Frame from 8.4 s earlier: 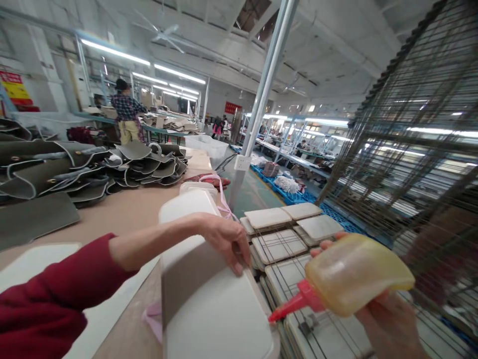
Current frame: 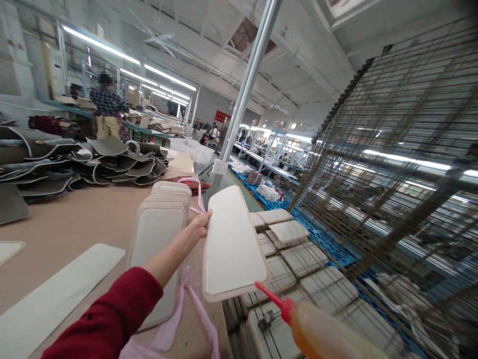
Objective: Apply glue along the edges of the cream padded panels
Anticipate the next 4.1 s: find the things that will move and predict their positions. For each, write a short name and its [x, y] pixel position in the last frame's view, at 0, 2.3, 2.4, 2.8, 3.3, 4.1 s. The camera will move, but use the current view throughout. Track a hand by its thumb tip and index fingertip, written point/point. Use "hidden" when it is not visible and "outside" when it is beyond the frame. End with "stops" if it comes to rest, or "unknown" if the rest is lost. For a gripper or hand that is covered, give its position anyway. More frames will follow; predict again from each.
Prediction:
cream padded panel: [232, 242] [194, 266] [180, 271] [153, 286] [152, 290] [146, 285]
yellow glue bottle with red nozzle: hidden hidden [326, 294] [317, 271] [319, 274] [323, 282]
left hand: [215, 209]/[219, 212] [219, 237]/[216, 235] [208, 240]/[209, 240] [186, 251]/[179, 248] [184, 250]/[183, 247] [179, 250]/[184, 254]

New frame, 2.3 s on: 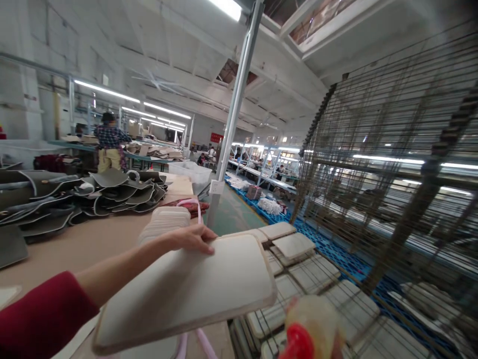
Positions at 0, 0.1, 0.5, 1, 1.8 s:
cream padded panel: [194, 289] [180, 295] [155, 311] [154, 315] [148, 312]
yellow glue bottle with red nozzle: hidden [327, 307] [311, 281] [314, 285] [321, 294]
left hand: [216, 256]/[214, 255] [205, 260]/[207, 261] [185, 273]/[179, 272] [183, 272]/[182, 270] [179, 273]/[184, 277]

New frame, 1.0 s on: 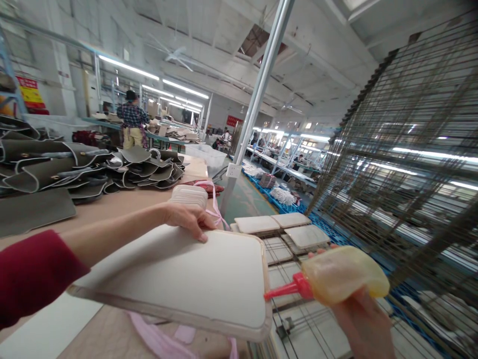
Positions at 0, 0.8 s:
yellow glue bottle with red nozzle: [340, 275] [345, 285]
right hand: [359, 281]/[337, 252] [353, 289]/[337, 269]

